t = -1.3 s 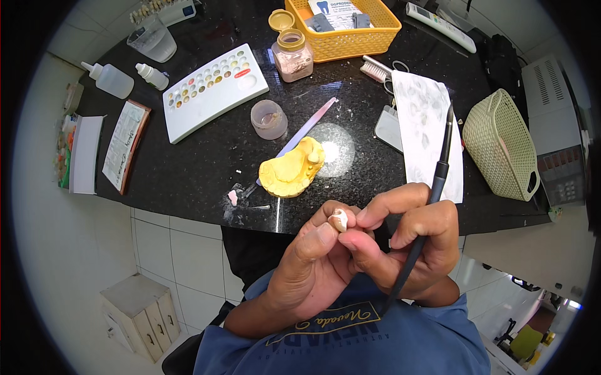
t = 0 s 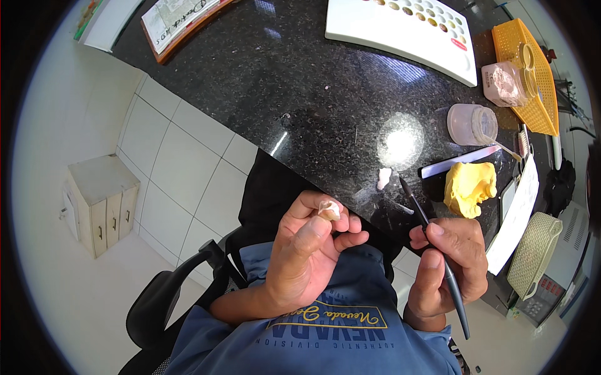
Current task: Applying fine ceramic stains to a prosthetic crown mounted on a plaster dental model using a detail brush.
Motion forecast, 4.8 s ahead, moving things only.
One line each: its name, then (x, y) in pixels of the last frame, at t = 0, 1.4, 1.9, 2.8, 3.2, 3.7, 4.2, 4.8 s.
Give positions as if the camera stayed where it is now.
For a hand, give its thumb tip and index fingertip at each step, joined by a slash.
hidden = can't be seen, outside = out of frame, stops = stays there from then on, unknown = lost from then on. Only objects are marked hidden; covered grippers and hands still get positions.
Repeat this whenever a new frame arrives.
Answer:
small white dental crown: (329, 211) (375, 242) (463, 222) (460, 241) (445, 239) (357, 245) (326, 232) (326, 235)
black detail brush: (439, 255) (501, 249) (493, 236) (498, 240) (499, 237) (507, 309) (429, 251) (433, 250)
yellow plaster dental model: (468, 188) (468, 188) (481, 205) (483, 211) (484, 200) (490, 201) stops
left hand: (317, 219)/(328, 209) (373, 251)/(373, 231) (462, 231)/(457, 210) (450, 246)/(457, 237) (436, 236)/(440, 235) (354, 252)/(361, 239) (323, 238)/(328, 222) (325, 244)/(331, 221)
right hand: (419, 244)/(432, 229) (456, 227)/(499, 224) (444, 224)/(495, 214) (460, 231)/(501, 222) (470, 226)/(503, 220) (506, 350)/(519, 269) (405, 234)/(430, 226) (407, 238)/(433, 229)

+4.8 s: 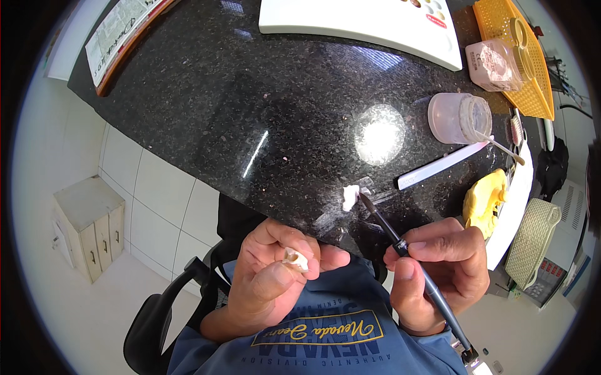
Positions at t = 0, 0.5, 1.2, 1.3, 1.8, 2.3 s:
small white dental crown: (295, 261) (293, 262) (298, 262) (306, 259) (309, 249) (310, 250)
black detail brush: (419, 270) (419, 270) (425, 272) (420, 281) (386, 303) (383, 305)
right hand: (387, 258)/(417, 246) (390, 259)/(418, 246) (397, 268)/(423, 251) (394, 288)/(420, 276) (365, 315)/(394, 306) (361, 317)/(391, 305)

